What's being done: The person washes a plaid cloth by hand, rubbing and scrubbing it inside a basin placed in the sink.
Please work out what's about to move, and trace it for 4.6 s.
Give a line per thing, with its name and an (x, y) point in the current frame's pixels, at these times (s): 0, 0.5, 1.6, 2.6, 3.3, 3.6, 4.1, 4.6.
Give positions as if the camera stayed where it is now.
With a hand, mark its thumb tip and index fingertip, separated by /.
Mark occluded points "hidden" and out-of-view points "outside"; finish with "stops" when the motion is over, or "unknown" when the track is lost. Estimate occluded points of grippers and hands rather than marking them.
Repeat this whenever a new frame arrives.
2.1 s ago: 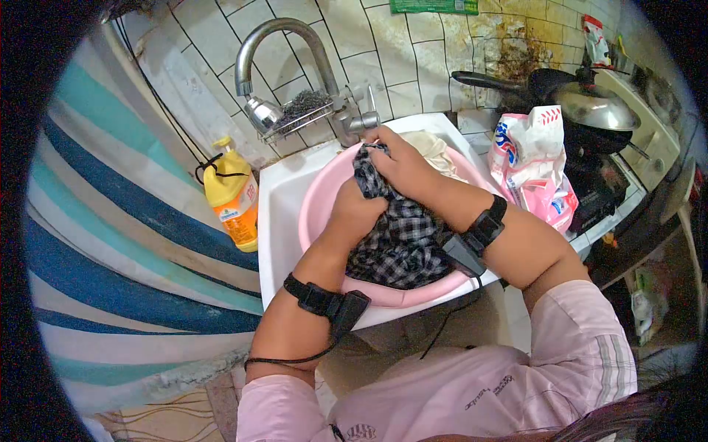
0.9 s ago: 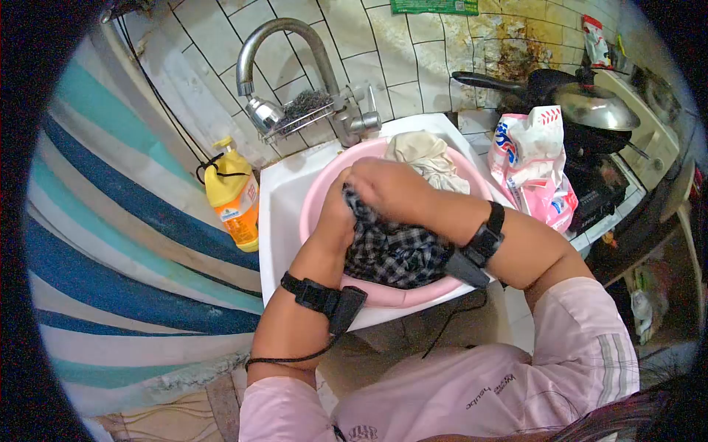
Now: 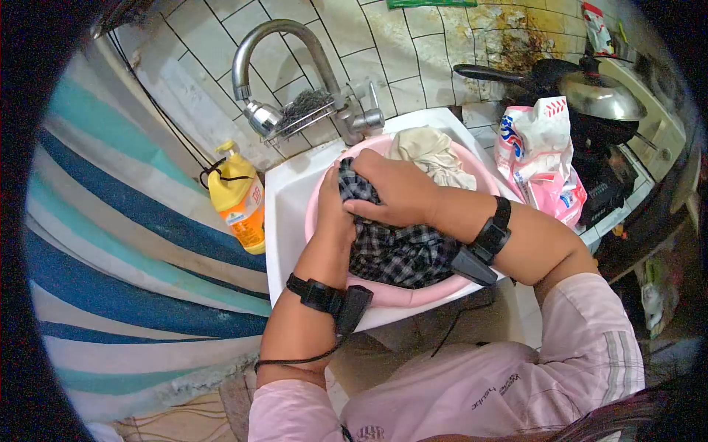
black and gray plaid cloth: (399, 243) (400, 245) (401, 241) (405, 234) (400, 224) (394, 223) (401, 226) (400, 243)
left hand: (340, 158)/(358, 156) (356, 161)/(376, 157) (351, 159)/(367, 158) (372, 158)/(388, 154) (360, 164)/(359, 162) (321, 155)/(339, 151) (366, 155)/(360, 147) (353, 157)/(370, 156)
right hand: (353, 189)/(356, 166) (357, 183)/(362, 177) (357, 180)/(363, 173) (373, 152)/(380, 152) (378, 142)/(381, 138) (361, 178)/(361, 142) (377, 161)/(372, 135) (354, 205)/(363, 182)

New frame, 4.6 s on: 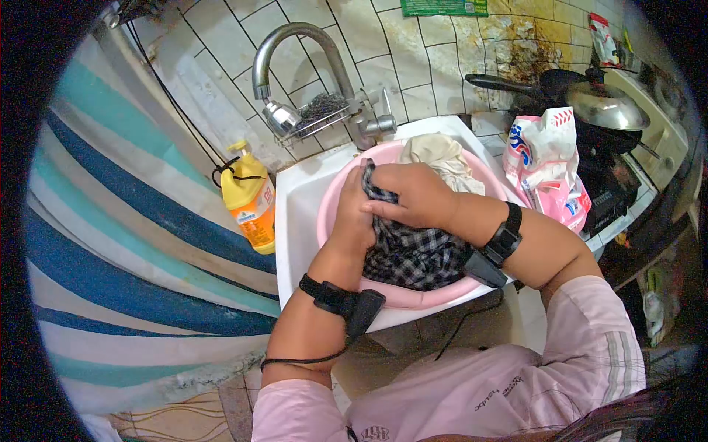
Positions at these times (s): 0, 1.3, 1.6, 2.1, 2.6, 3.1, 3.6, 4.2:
black and gray plaid cloth: (412, 245) (414, 243) (414, 232) (410, 213) (409, 227) (413, 219) (411, 239) (417, 235)
left hand: (368, 161)/(384, 161) (379, 167)/(392, 164) (374, 160)/(391, 156) (397, 190)/(388, 180) (377, 179)/(370, 161) (401, 180)/(385, 175) (352, 162)/(375, 165) (379, 158)/(393, 159)
right hand: (369, 207)/(378, 186) (375, 175)/(382, 175) (383, 157)/(392, 161) (420, 116)/(421, 121) (387, 154)/(381, 133) (407, 127)/(404, 133) (370, 184)/(376, 172) (385, 156)/(391, 152)

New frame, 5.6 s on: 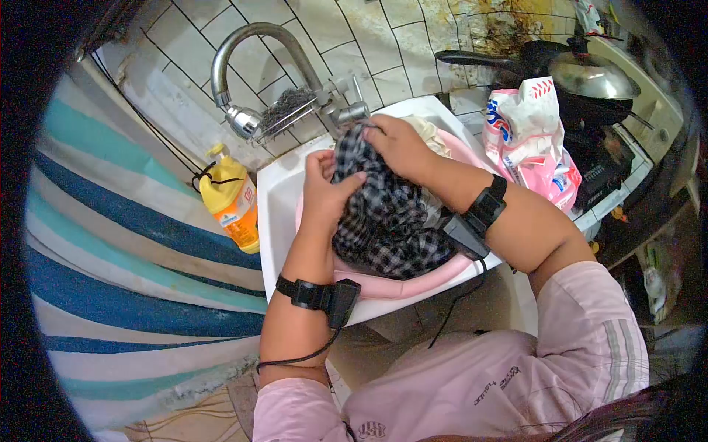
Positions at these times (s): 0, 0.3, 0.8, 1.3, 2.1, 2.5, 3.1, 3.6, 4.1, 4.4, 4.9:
black and gray plaid cloth: (386, 213) (385, 202) (390, 222) (393, 229) (384, 213) (379, 225) (391, 234) (381, 225) (381, 220) (384, 215) (391, 234)
left hand: (360, 171)/(339, 153) (349, 160)/(343, 160) (332, 148)/(359, 150) (341, 151)/(363, 146) (357, 164)/(334, 139) (328, 177)/(321, 147) (364, 212)/(375, 212) (336, 179)/(322, 151) (338, 176)/(337, 158) (365, 176)/(344, 150) (371, 178)/(360, 153)
right hand: (360, 135)/(364, 133) (382, 108)/(382, 110) (348, 149)/(356, 142) (346, 155)/(353, 146) (361, 130)/(365, 118) (367, 195)/(351, 176) (377, 221)/(377, 211) (368, 171)/(365, 167) (347, 165)/(339, 138) (360, 144)/(357, 132) (347, 165)/(346, 149)

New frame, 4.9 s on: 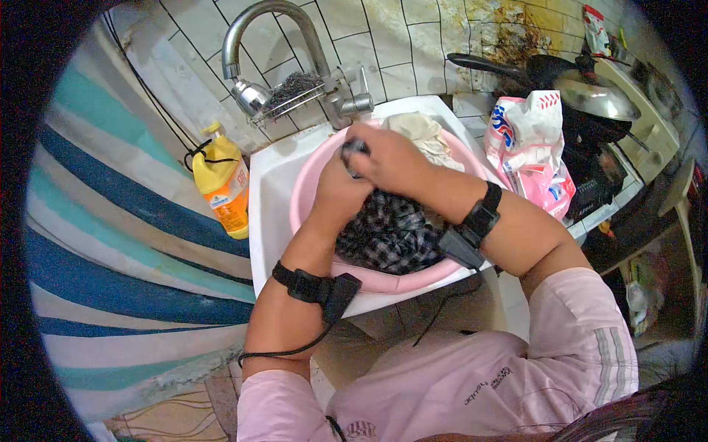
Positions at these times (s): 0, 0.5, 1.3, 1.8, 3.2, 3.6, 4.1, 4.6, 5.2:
black and gray plaid cloth: (389, 228) (389, 223) (390, 229) (392, 225) (389, 236) (393, 231) (378, 208) (387, 220) (382, 216)
left hand: (373, 169)/(364, 143) (376, 176)/(367, 165) (369, 172)/(364, 153) (374, 179)/(373, 160) (338, 139)/(359, 145) (337, 142)/(360, 149) (328, 158)/(321, 139) (355, 211)/(365, 208) (345, 167)/(340, 128)
right hand: (352, 153)/(352, 138) (355, 140)/(369, 141) (356, 139)/(369, 146) (355, 133)/(362, 137) (339, 160)/(351, 158) (342, 160)/(350, 160) (357, 138)/(358, 117) (360, 162)/(358, 153) (370, 177)/(351, 134)

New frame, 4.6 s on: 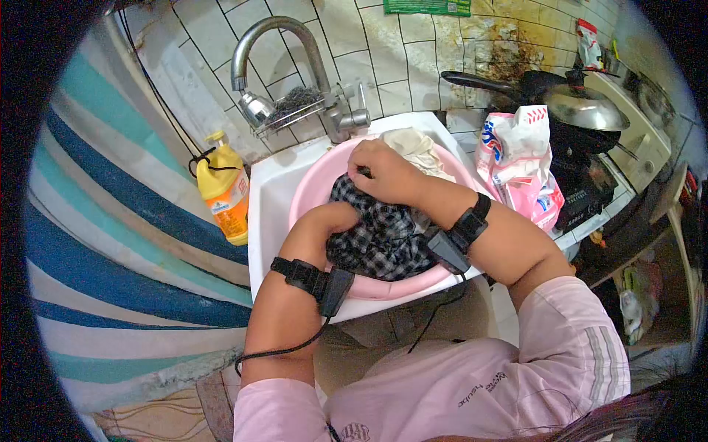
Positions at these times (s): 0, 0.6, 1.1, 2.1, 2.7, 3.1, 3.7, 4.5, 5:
left hand: (350, 222)/(360, 218) (342, 178)/(338, 141) (368, 194)/(361, 173) (374, 188)/(370, 177) (362, 184)/(358, 172) (366, 187)/(366, 176) (361, 189)/(360, 172) (362, 191)/(367, 170) (359, 193)/(360, 174)
right hand: (356, 174)/(355, 166) (365, 189)/(348, 147) (377, 152)/(370, 133) (343, 172)/(347, 158) (353, 160)/(357, 154) (349, 151)/(363, 153) (343, 173)/(349, 170) (337, 186)/(350, 180) (347, 162)/(359, 163)

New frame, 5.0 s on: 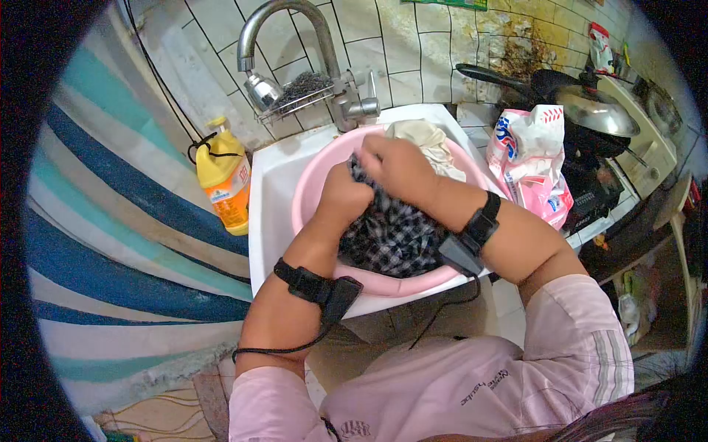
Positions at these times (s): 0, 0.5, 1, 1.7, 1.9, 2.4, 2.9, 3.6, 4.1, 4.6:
black and gray plaid cloth: (392, 229) (393, 225) (387, 217) (394, 232) (390, 222) (387, 217) (375, 216) (388, 231) (383, 225) (389, 221)
left hand: (368, 185)/(370, 165) (376, 184)/(380, 169) (349, 154)/(354, 143) (342, 138)/(364, 143) (355, 137)/(371, 139) (335, 136)/(352, 140) (318, 155)/(304, 142) (372, 209)/(366, 202) (354, 188)/(352, 172) (353, 168)/(345, 132)
right hand: (359, 152)/(370, 153) (365, 138)/(376, 143) (362, 147)/(364, 133) (356, 153)/(366, 150) (368, 135)/(377, 137) (372, 129)/(379, 127) (385, 192)/(372, 171) (368, 195)/(365, 186) (363, 172)/(370, 172) (370, 160)/(360, 143)

